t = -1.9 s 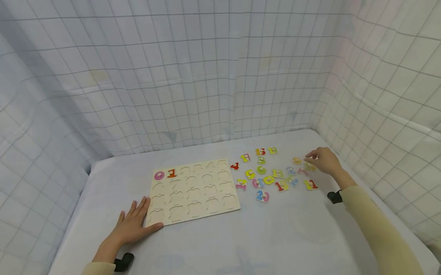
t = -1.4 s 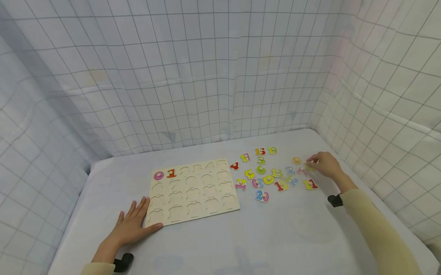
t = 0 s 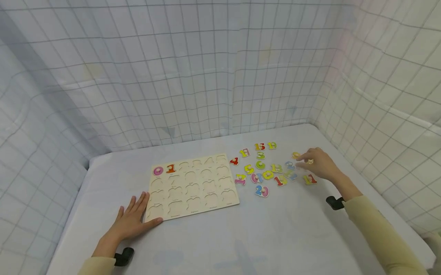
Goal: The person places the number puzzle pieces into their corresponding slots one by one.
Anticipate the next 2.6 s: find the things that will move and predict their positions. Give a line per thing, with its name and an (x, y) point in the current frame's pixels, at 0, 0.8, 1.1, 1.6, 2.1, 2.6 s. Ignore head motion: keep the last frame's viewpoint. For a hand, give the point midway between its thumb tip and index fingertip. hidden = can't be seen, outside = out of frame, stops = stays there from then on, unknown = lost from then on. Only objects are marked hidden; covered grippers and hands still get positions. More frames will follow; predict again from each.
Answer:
blue number 2 puzzle piece: (289, 165) (289, 165) (289, 165) (290, 164) (275, 157) (214, 161)
right hand: (290, 163) (299, 167) (287, 165) (283, 165) (266, 158) (207, 161)

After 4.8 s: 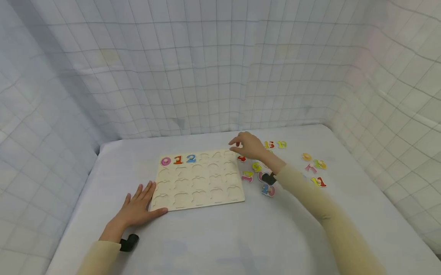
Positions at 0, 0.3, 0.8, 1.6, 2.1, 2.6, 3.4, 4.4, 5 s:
green number 3 puzzle piece: hidden (269, 155) (269, 155) (269, 154) (245, 150) (213, 155) (204, 159) stops
right hand: (223, 148) (256, 145) (264, 151) (263, 152) (237, 147) (205, 152) (195, 157) (199, 154) (228, 149)

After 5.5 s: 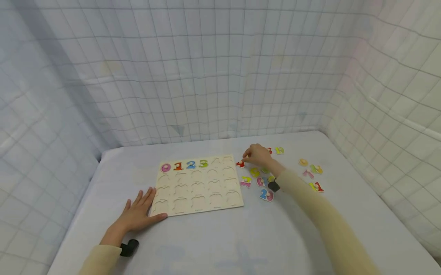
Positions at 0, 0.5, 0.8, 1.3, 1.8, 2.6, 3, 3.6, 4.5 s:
red number 4 puzzle piece: (240, 163) (240, 164) (240, 164) (234, 160) (216, 162) stops
right hand: (236, 159) (234, 164) (233, 164) (228, 160) (210, 161) (208, 162) (210, 161) (239, 160) (248, 172)

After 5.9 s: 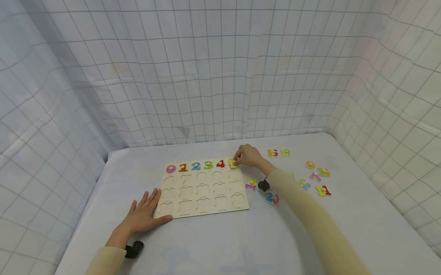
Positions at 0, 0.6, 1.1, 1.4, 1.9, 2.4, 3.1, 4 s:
lime green number 6 puzzle piece: (273, 171) (273, 171) (273, 171) (273, 171) (273, 171) (273, 171) (272, 170) (232, 163)
right hand: (226, 162) (225, 161) (225, 162) (226, 162) (235, 160) (260, 155) (265, 169) (225, 165)

